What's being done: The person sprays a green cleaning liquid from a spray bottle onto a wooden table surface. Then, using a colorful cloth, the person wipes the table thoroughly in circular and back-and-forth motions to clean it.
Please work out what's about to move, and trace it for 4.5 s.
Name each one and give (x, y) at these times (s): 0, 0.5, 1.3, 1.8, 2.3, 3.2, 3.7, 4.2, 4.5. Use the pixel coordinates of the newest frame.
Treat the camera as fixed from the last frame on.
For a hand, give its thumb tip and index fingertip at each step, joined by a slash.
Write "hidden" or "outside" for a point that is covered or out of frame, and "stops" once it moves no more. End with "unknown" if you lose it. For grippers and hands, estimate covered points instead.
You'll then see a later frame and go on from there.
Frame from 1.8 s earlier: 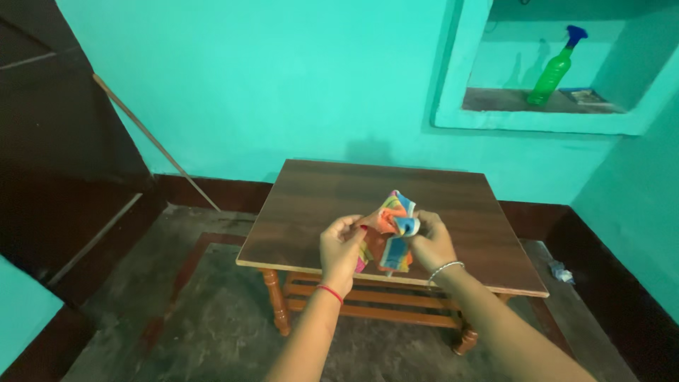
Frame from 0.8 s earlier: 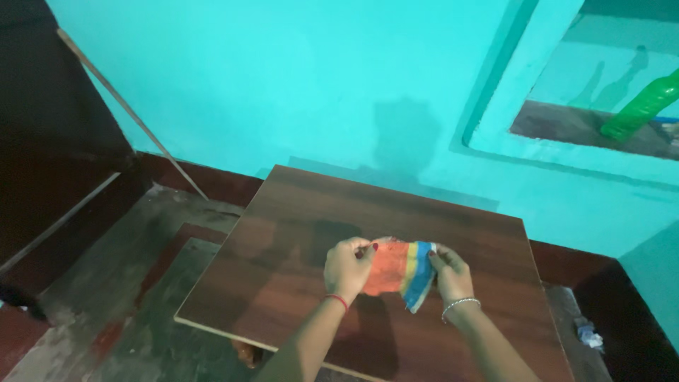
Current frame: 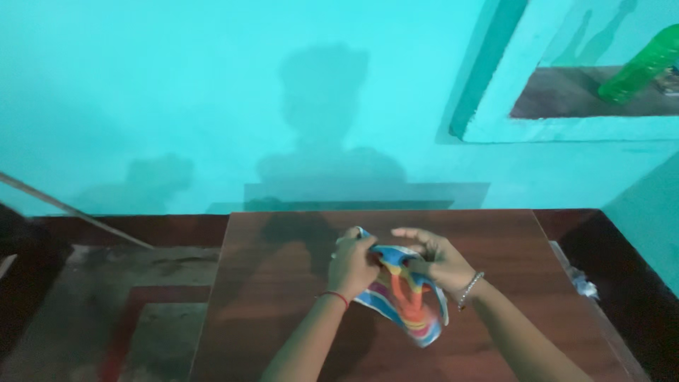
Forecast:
colorful striped cloth: (404, 292) (374, 233) (414, 243) (415, 256) (374, 263) (274, 262) (299, 239) (344, 234) (369, 233)
left hand: (375, 257)/(377, 242) (349, 228)/(342, 207) (414, 235)/(403, 218) (415, 266)/(407, 239) (374, 266)/(371, 242) (274, 265)/(260, 243) (300, 239)/(288, 221) (346, 235)/(334, 218) (370, 235)/(359, 217)
right hand: (409, 270)/(393, 236) (430, 237)/(423, 224) (428, 244)/(425, 219) (423, 264)/(414, 235) (381, 270)/(379, 243) (281, 268)/(270, 243) (307, 243)/(298, 222) (352, 239)/(343, 217) (375, 237)/(367, 217)

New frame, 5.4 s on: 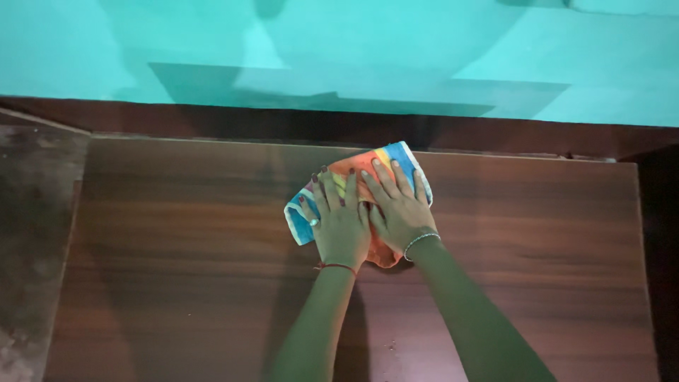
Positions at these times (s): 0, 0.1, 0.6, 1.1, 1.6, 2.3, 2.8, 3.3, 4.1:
colorful striped cloth: (363, 201) (373, 200) (407, 206) (480, 224) (554, 242) (558, 283) (522, 285) (441, 263) (310, 233)
left hand: (364, 203)/(352, 171) (374, 203)/(362, 172) (408, 209)/(394, 178) (482, 230)/(469, 194) (556, 246)/(549, 208) (565, 290)/(571, 254) (525, 290)/(533, 258) (442, 267)/(447, 236) (305, 235)/(306, 207)
right hand: (371, 209)/(366, 172) (381, 208)/(376, 171) (415, 214)/(410, 177) (490, 235)/(484, 194) (563, 254)/(569, 212) (562, 294)/(579, 255) (524, 296)/(541, 258) (444, 272)/(457, 235) (318, 242)/(327, 205)

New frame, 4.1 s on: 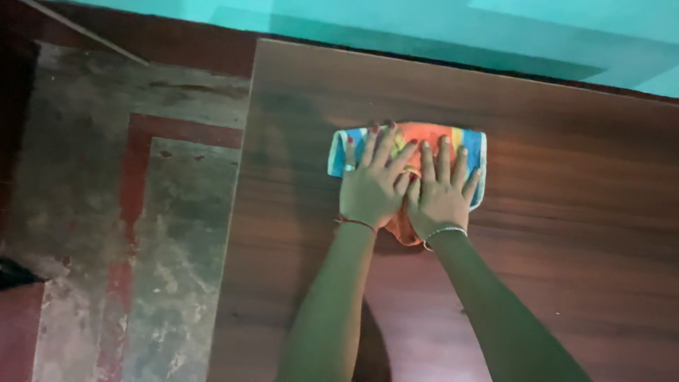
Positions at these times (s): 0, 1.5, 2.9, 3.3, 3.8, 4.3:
colorful striped cloth: (411, 172) (281, 200) (497, 240) (568, 256) (628, 276) (623, 296)
left hand: (409, 172)/(414, 142) (284, 207)/(268, 177) (498, 247)/(494, 211) (568, 262)/(570, 222) (630, 285)/(634, 244) (628, 305)/(630, 270)
right hand: (414, 182)/(427, 144) (290, 212)/(284, 175) (506, 254)/(511, 212) (579, 273)/(591, 228) (638, 294)/(659, 250) (627, 310)/(649, 272)

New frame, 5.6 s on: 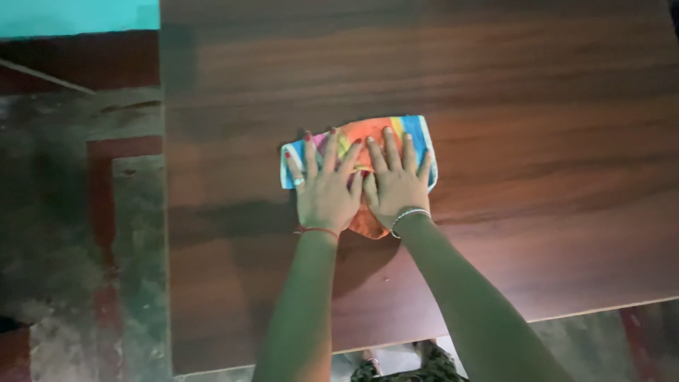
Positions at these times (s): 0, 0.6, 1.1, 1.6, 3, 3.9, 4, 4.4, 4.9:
colorful striped cloth: (361, 168) (286, 184) (252, 204) (342, 236) (255, 305) (186, 309) (197, 310) (266, 306) (381, 304)
left hand: (362, 174)/(359, 141) (285, 193)/(274, 164) (252, 211)/(237, 182) (343, 245)/(330, 211) (252, 318)/(247, 281) (192, 329)/(182, 292) (203, 330)/(193, 292) (272, 326)/(261, 287) (386, 325)/(379, 284)
right hand: (369, 177)/(372, 137) (294, 194)/(290, 156) (260, 213)/(253, 174) (349, 249)/(345, 206) (265, 317)/(270, 270) (201, 331)/(196, 285) (212, 333)/(208, 287) (282, 328)/(279, 281) (392, 331)/(396, 281)

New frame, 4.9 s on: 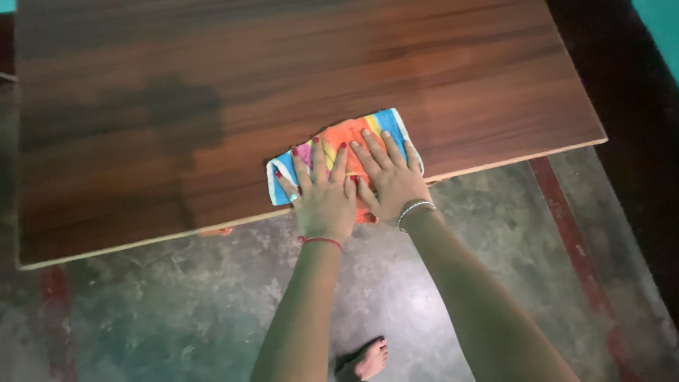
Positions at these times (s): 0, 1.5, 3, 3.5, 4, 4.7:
colorful striped cloth: (347, 163) (502, 99) outside outside outside outside
left hand: (352, 180)/(343, 148) (503, 110)/(502, 79) outside outside outside outside
right hand: (358, 183)/(357, 142) (511, 112)/(517, 75) outside outside outside outside

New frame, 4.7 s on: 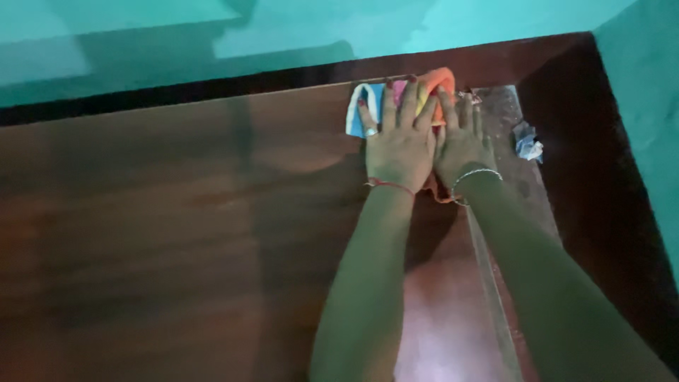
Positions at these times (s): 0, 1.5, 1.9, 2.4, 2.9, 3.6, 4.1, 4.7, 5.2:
colorful striped cloth: (414, 121) (281, 204) (285, 224) (275, 194) (221, 192) (206, 185) (237, 170) (312, 171) (258, 176)
left hand: (435, 130)/(431, 97) (281, 216)/(267, 178) (266, 215)/(271, 172) (174, 181)/(157, 154) (165, 185)/(142, 149) (161, 189)/(137, 151) (125, 190)/(92, 153) (132, 194)/(100, 159) (124, 198)/(94, 161)
right hand: (437, 132)/(442, 89) (294, 215)/(286, 175) (292, 222)/(297, 182) (286, 198)/(286, 165) (205, 220)/(179, 181) (179, 201)/(162, 165) (212, 178)/(198, 148) (299, 163)/(294, 124) (235, 176)/(220, 145)

